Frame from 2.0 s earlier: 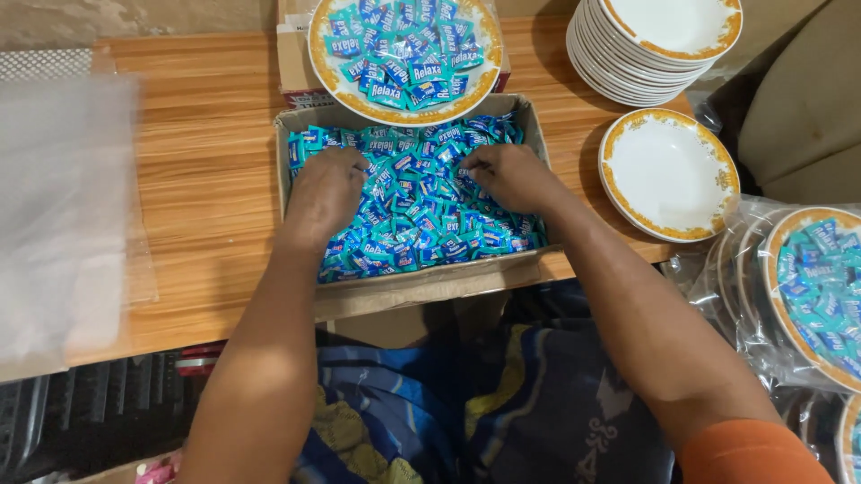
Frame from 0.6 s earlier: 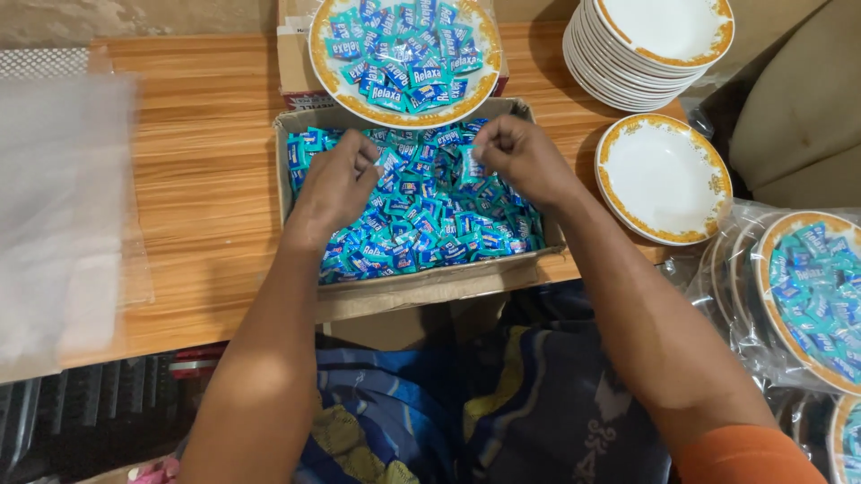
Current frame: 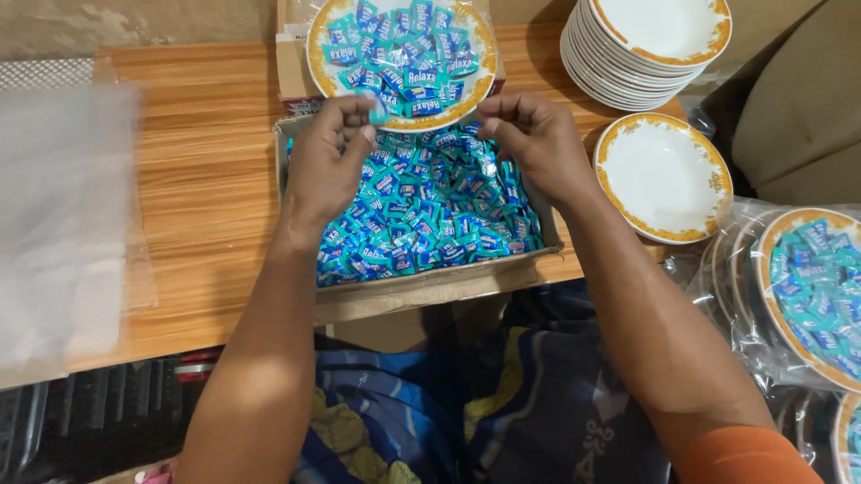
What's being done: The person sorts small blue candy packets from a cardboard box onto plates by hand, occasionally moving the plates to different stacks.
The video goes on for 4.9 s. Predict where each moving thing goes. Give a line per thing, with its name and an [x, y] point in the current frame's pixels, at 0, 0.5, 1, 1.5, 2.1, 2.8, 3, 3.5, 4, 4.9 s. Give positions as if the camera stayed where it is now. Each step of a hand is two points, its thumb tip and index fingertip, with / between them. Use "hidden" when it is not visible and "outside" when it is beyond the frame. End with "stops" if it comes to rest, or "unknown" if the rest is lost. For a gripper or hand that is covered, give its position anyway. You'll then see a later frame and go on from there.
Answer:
blue candy packet: hidden hidden hidden [407, 198] [395, 139] [393, 110] [393, 110] [393, 110] [393, 110] hidden
blue candy packet: hidden hidden hidden [465, 183] [469, 92] [463, 79] stops
blue candy packet: hidden hidden hidden hidden hidden hidden hidden hidden [372, 177] [379, 103]
blue candy packet: hidden hidden hidden hidden hidden hidden hidden hidden [475, 167] [440, 94]
left hand: [370, 129]/[375, 102] [355, 172]/[360, 170] [390, 217]/[386, 206] [400, 201]/[404, 193] [381, 148]/[381, 141] [347, 135]/[369, 127] [353, 161]/[366, 161] [374, 208]/[374, 194] [363, 172]/[367, 169] [362, 125]/[365, 97]
right hand: [487, 124]/[481, 110] [487, 161]/[481, 157] [449, 209]/[443, 196] [466, 176]/[464, 177] [489, 110]/[488, 97] [494, 137]/[486, 132] [483, 158]/[478, 153] [466, 188]/[458, 172] [477, 165]/[472, 159] [488, 110]/[483, 94]

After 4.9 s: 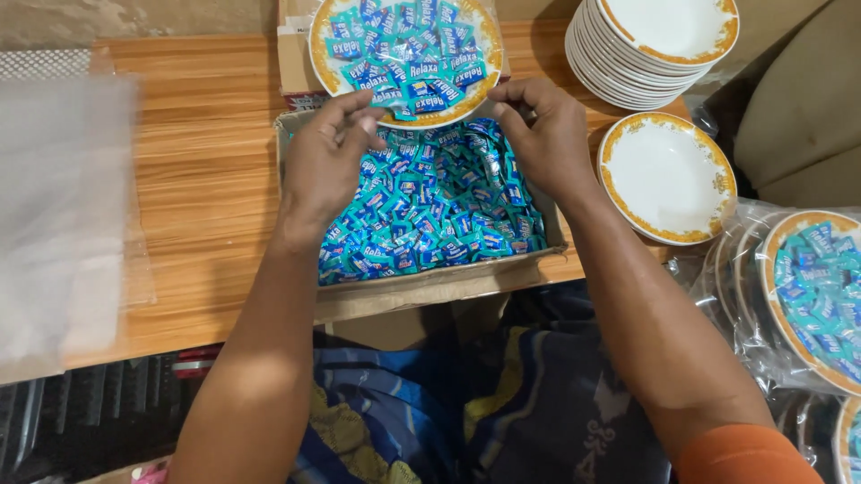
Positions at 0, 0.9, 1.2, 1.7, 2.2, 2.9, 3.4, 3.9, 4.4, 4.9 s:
blue candy packet: hidden hidden [390, 184] [375, 138] [398, 104] hidden hidden hidden hidden hidden
blue candy packet: hidden hidden [465, 189] [479, 121] [447, 104] hidden hidden hidden hidden hidden
left hand: [368, 121]/[372, 92] [394, 211]/[390, 200] [388, 195]/[386, 188] [371, 145]/[366, 145] [389, 115]/[395, 115] [407, 101]/[394, 78] [399, 94]/[392, 75] [399, 96]/[391, 92] [385, 161]/[386, 169] [403, 226]/[406, 220]
right hand: [497, 107]/[492, 91] [469, 201]/[460, 195] [478, 188]/[471, 181] [487, 120]/[491, 118] [463, 102]/[457, 98] [407, 98]/[410, 70] [418, 83]/[414, 65] [430, 86]/[424, 76] [486, 149]/[484, 155] [457, 212]/[454, 209]

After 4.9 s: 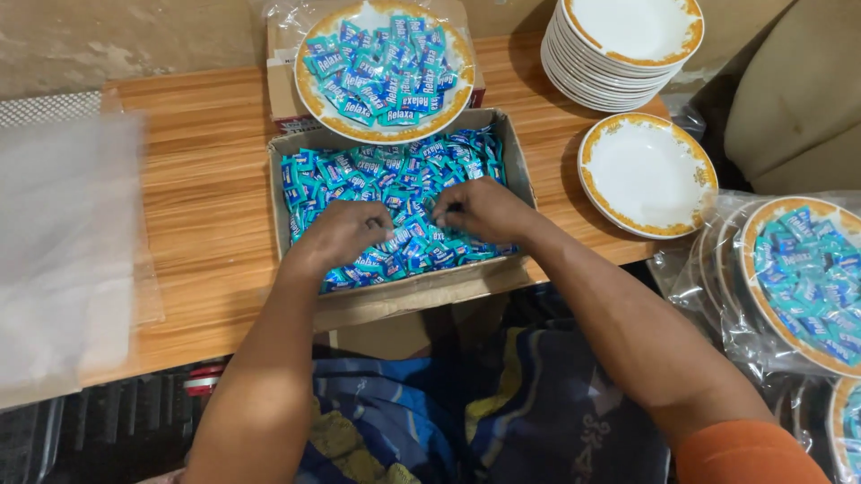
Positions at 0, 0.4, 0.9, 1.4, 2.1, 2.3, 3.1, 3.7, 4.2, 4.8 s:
blue candy packet: [396, 235] [380, 218] [346, 144] [373, 119] hidden hidden hidden hidden hidden hidden
blue candy packet: [437, 218] [449, 201] [435, 116] [417, 116] hidden hidden hidden hidden hidden hidden
blue candy packet: hidden hidden hidden hidden hidden [408, 227] [369, 167] [358, 129] hidden hidden
blue candy packet: hidden hidden hidden hidden hidden [445, 205] [455, 193] [447, 136] [421, 119] hidden
left hand: [387, 235]/[391, 230] [368, 210]/[378, 213] [346, 142]/[342, 145] [364, 111]/[364, 114] [384, 194]/[380, 195] [409, 225]/[402, 219] [363, 172]/[353, 162] [352, 136]/[350, 141] [381, 151]/[370, 120] [383, 218]/[388, 212]
right hand: [437, 219]/[435, 216] [452, 186]/[451, 185] [449, 115]/[447, 103] [426, 120]/[427, 118] [453, 177]/[448, 180] [453, 201]/[444, 202] [463, 183]/[458, 183] [429, 127]/[425, 125] [429, 126]/[421, 117] [439, 219]/[431, 212]

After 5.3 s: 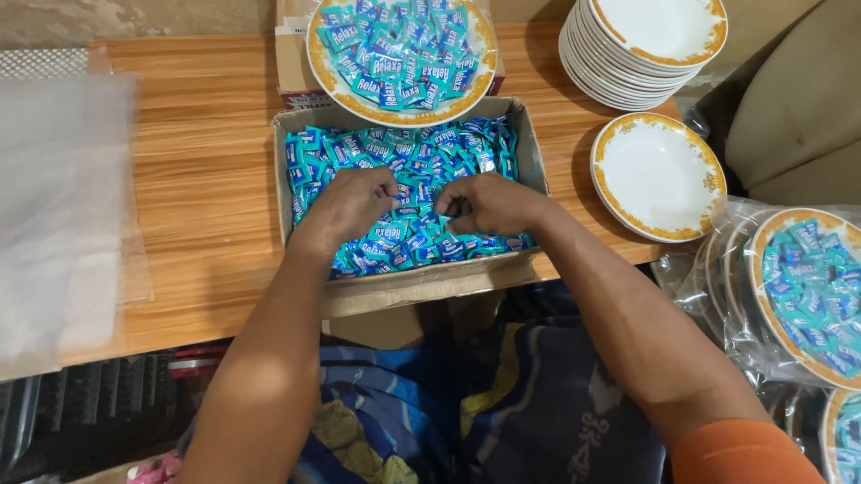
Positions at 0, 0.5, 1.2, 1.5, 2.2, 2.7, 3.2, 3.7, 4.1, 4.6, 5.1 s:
blue candy packet: [401, 195] [375, 148] [377, 101] [370, 98] hidden hidden hidden hidden hidden hidden hidden
blue candy packet: [443, 215] [459, 170] [460, 90] hidden hidden hidden hidden hidden hidden hidden hidden
blue candy packet: hidden hidden hidden hidden hidden [390, 225] [389, 158] [375, 98] hidden hidden hidden
blue candy packet: hidden hidden hidden hidden hidden [437, 200] [460, 152] [451, 109] [423, 96] stops
left hand: [392, 201]/[395, 195] [364, 155]/[366, 144] [376, 103]/[377, 99] [347, 97]/[348, 99] [372, 159]/[377, 165] [380, 232]/[382, 224] [372, 161]/[377, 141] [375, 107]/[373, 77] [361, 130]/[360, 133] [397, 231]/[398, 217] [375, 196]/[382, 186]
right hand: [449, 229]/[441, 213] [464, 157]/[459, 142] [463, 117]/[460, 82] [484, 113]/[473, 110] [449, 181]/[430, 177] [441, 203]/[431, 196] [470, 163]/[466, 143] [467, 104]/[471, 78] [490, 128]/[487, 118] [459, 186]/[452, 181] [455, 173]/[450, 171]

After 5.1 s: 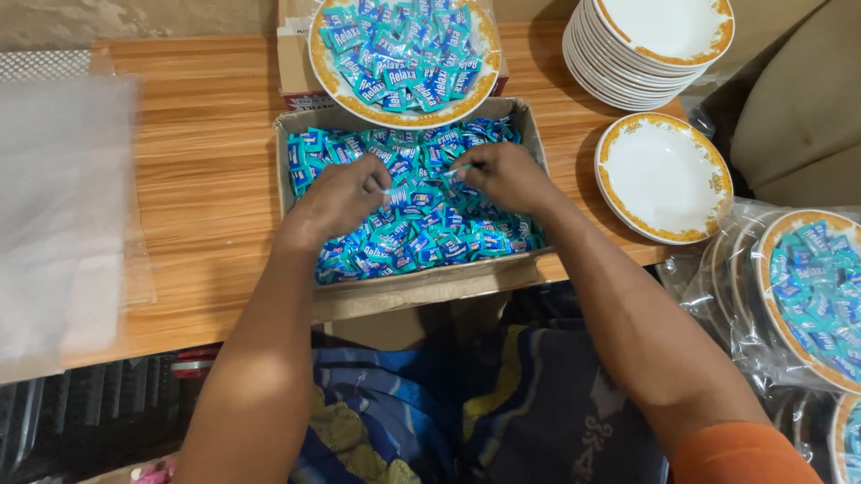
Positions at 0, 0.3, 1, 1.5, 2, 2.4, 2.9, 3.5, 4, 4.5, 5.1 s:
blue candy packet: [393, 196] [390, 135] [394, 100] [394, 100] [394, 100] [394, 100] hidden hidden hidden hidden hidden
blue candy packet: [455, 176] [467, 137] [452, 91] [452, 91] [452, 91] [452, 91] [452, 91] [452, 91] [452, 91] [452, 91] hidden
blue candy packet: hidden hidden hidden hidden hidden [383, 174] [378, 110] [395, 100] stops
blue candy packet: hidden hidden hidden hidden [466, 198] [487, 190] [463, 117] [430, 109] stops
blue candy packet: hidden hidden hidden hidden hidden hidden hidden hidden hidden [388, 205] [377, 118]
blue candy packet: hidden hidden hidden hidden hidden hidden hidden hidden [461, 203] [468, 188] [462, 102]
left hand: [378, 197]/[385, 187] [375, 140]/[381, 125] [357, 120]/[365, 126] [389, 217]/[390, 215] [392, 205]/[393, 203] [371, 170]/[379, 168] [373, 116]/[364, 105] [358, 126]/[363, 129] [372, 214]/[382, 204] [385, 206]/[387, 202] [370, 121]/[373, 110]
right hand: [458, 173]/[454, 171] [473, 135]/[477, 117] [501, 129]/[492, 117] [473, 197]/[466, 191] [467, 198]/[459, 192] [473, 168]/[465, 166] [473, 114]/[471, 95] [488, 135]/[480, 129] [467, 216]/[454, 194] [474, 174]/[462, 181] [483, 121]/[475, 94]

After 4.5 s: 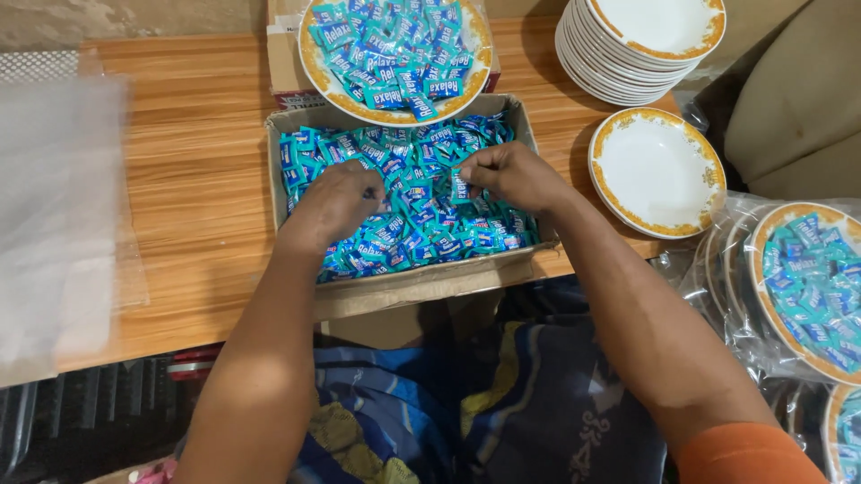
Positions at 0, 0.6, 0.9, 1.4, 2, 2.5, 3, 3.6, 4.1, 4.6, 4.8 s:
blue candy packet: [381, 203] [367, 116] [377, 105] hidden hidden hidden hidden hidden hidden hidden hidden
blue candy packet: [460, 186] [453, 98] [432, 90] hidden hidden hidden hidden hidden hidden hidden hidden
left hand: [377, 204]/[380, 200] [360, 119]/[363, 107] [361, 104]/[362, 83] [362, 110]/[351, 86] [355, 99]/[347, 71] [354, 102]/[345, 72] [340, 111]/[340, 84] [335, 115]/[339, 110] [372, 207]/[383, 191] [393, 197]/[397, 193] [381, 184]/[387, 183]
right hand: [466, 172]/[455, 178] [473, 118]/[466, 91] [453, 122]/[445, 89] [399, 149]/[399, 99] [387, 104]/[403, 56] [373, 111]/[378, 68] [350, 131]/[348, 82] [453, 109]/[451, 117] [457, 201]/[450, 187] [451, 212]/[447, 197] [450, 212]/[446, 205]

